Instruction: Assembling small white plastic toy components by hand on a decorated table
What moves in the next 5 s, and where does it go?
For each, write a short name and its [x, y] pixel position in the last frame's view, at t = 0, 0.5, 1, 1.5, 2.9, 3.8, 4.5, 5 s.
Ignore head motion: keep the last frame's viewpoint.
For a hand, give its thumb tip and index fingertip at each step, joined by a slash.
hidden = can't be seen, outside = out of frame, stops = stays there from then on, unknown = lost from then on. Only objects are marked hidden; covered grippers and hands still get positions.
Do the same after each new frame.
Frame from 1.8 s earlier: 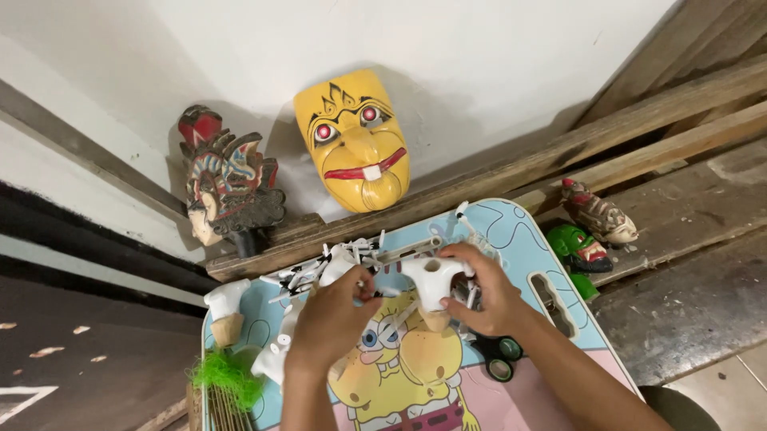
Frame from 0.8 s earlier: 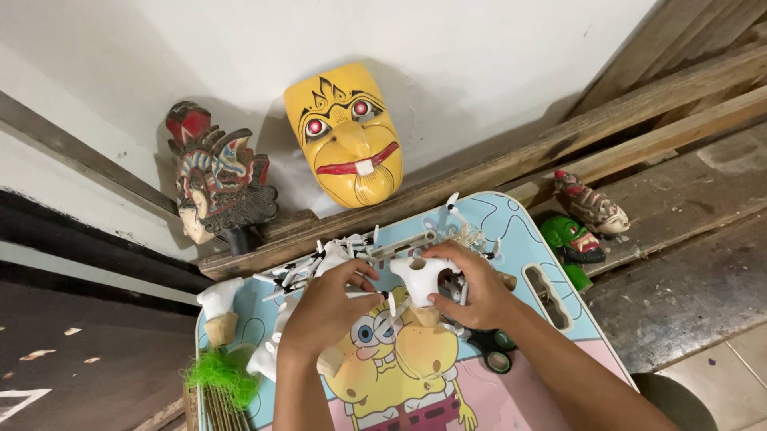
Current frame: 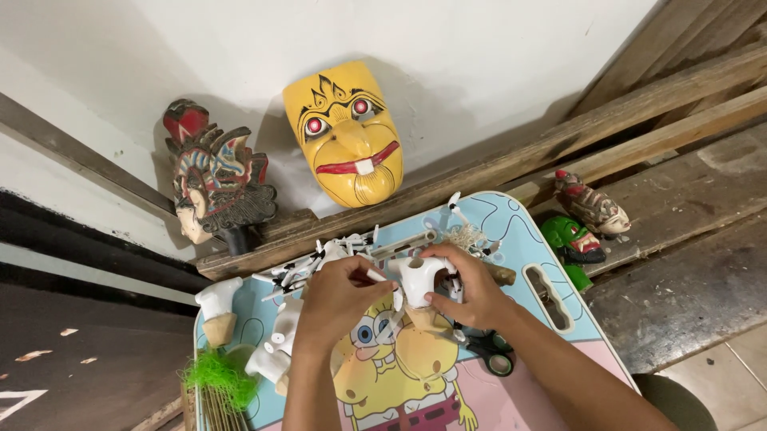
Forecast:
small white puppet arm: [388, 286] [389, 292] [391, 297] [386, 296] [392, 291] [424, 285] stops
left hand: [393, 289]/[384, 283] [397, 286]/[389, 299] [394, 295]/[394, 290] [386, 294]/[391, 290] [396, 298]/[394, 288] [384, 306]/[392, 291] [398, 304]/[388, 290] [398, 294]/[387, 278]
right hand: [425, 295]/[421, 255] [426, 294]/[421, 256] [427, 292]/[423, 254] [429, 294]/[423, 255] [411, 295]/[407, 277] [425, 291]/[426, 279] stops

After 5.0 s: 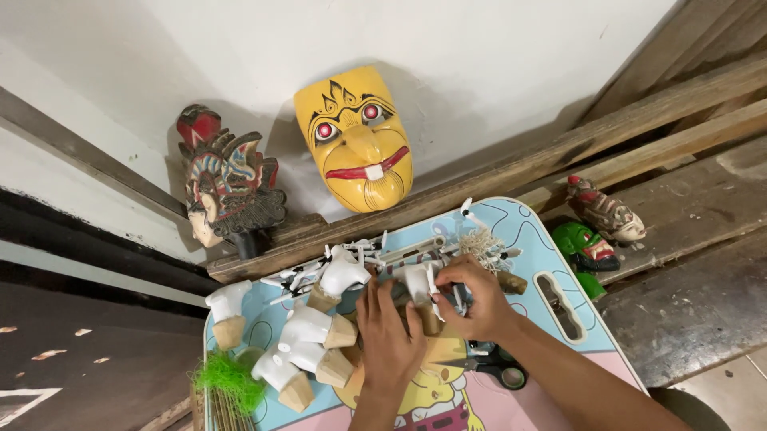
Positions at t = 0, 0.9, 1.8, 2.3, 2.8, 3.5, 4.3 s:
left hand: [406, 302]/[396, 285] [423, 299]/[386, 275] [425, 295]/[379, 271] [425, 296]/[383, 281] [422, 296]/[379, 276] stops

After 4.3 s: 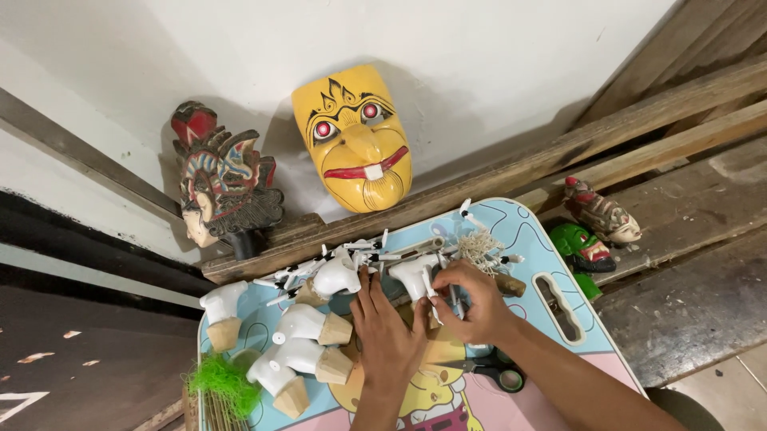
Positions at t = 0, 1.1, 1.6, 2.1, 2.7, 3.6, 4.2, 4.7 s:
small white puppet arm with black band: hidden [393, 260] [387, 266] [388, 279] [385, 275] [396, 276] [392, 282] [396, 283]
left hand: [420, 296]/[377, 274] [415, 306]/[403, 266] [391, 308]/[392, 272] [401, 297]/[383, 271] [396, 298]/[379, 270] [404, 299]/[390, 272] [392, 300]/[390, 272] [402, 296]/[394, 277]

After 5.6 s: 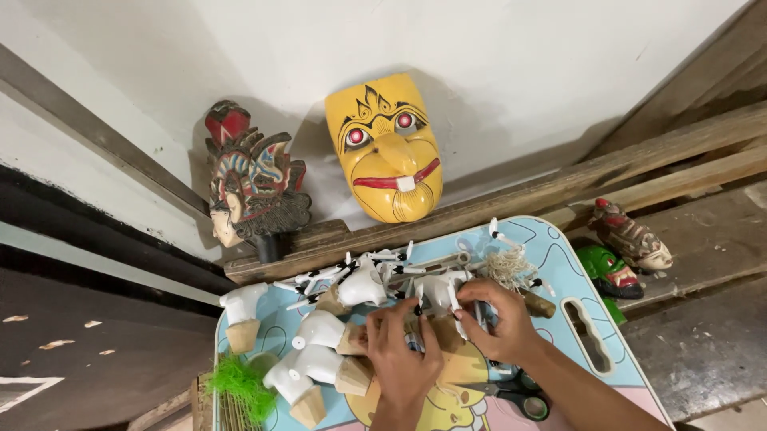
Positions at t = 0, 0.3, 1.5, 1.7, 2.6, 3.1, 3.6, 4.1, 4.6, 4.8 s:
small white puppet arm with black band: [418, 310] [420, 315] [427, 336] stops
small white puppet arm with black band: hidden hidden hidden hidden hidden hidden [420, 304] [427, 286] stops
left hand: [420, 318]/[418, 303] [421, 319]/[418, 305] [418, 315]/[420, 290] [404, 294]/[406, 284] [396, 266]/[403, 268] [431, 286]/[432, 279] [432, 308]/[432, 289] [444, 292]/[429, 283] [428, 278]/[423, 265] [434, 278]/[429, 260]

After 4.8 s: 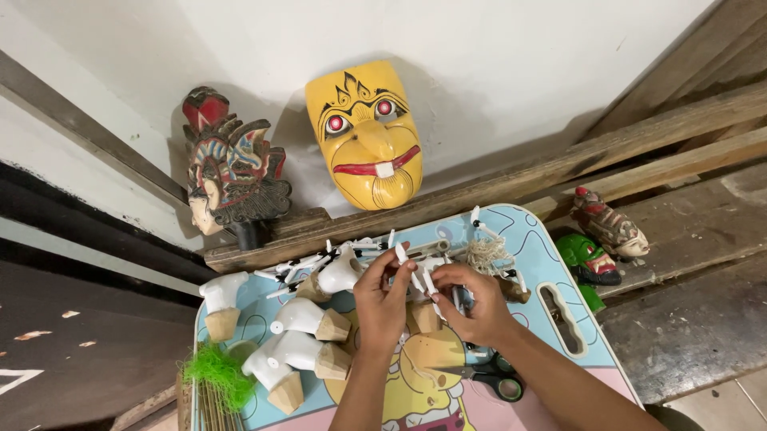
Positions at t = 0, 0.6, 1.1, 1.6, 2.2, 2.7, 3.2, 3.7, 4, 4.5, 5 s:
small white puppet arm: [431, 290] [431, 288] [432, 286] [431, 285] [431, 281] [433, 274] [449, 262] [449, 256] stops
small white puppet arm with black band: [407, 266] [386, 255] [385, 258] [386, 260] [387, 261] [385, 259] [386, 259] [399, 269] [409, 276] [424, 278] [431, 272]
left hand: [410, 262]/[405, 244] [397, 261]/[380, 236] [391, 256]/[379, 240] [392, 262]/[383, 246] [393, 261]/[383, 244] [392, 263]/[382, 245] [394, 263]/[385, 245] [402, 269]/[392, 251] [412, 270]/[399, 252] [434, 281]/[419, 259] [379, 262]/[382, 252]
right hand: [434, 295]/[431, 276] [434, 293]/[433, 276] [435, 291]/[433, 274] [435, 291]/[433, 275] [434, 290]/[436, 274] [435, 286]/[438, 273] [447, 268]/[450, 260] [428, 291]/[429, 274] [423, 296]/[425, 276] [430, 293]/[434, 281] [434, 285]/[438, 280]

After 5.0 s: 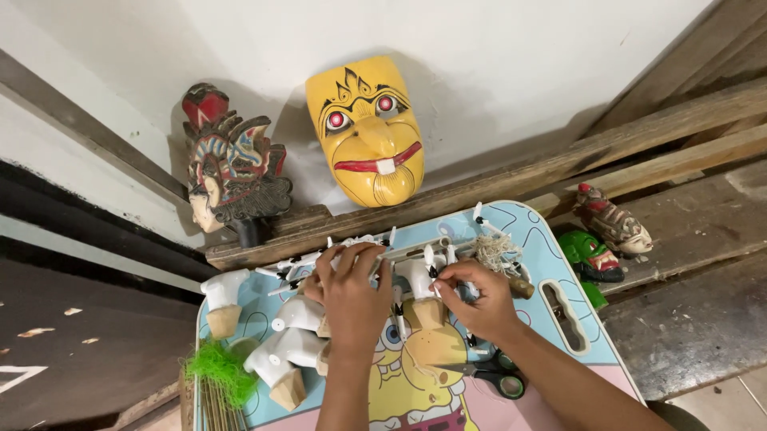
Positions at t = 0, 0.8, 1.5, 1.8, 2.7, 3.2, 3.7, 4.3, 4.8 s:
small white puppet arm with black band: hidden [386, 246] [405, 249] [415, 257] [394, 250] stops
left hand: [380, 260]/[383, 251] [377, 262]/[378, 242] [393, 251]/[400, 245] [402, 261]/[413, 254] [371, 253]/[371, 241] [348, 257]/[341, 245] [340, 259]/[336, 259] [339, 257]/[339, 247] [333, 261]/[322, 233]
right hand: [435, 284]/[439, 279] [437, 281]/[440, 274] [438, 281]/[442, 260] [440, 280]/[442, 254] [439, 279]/[441, 253] [437, 279]/[441, 257] stops

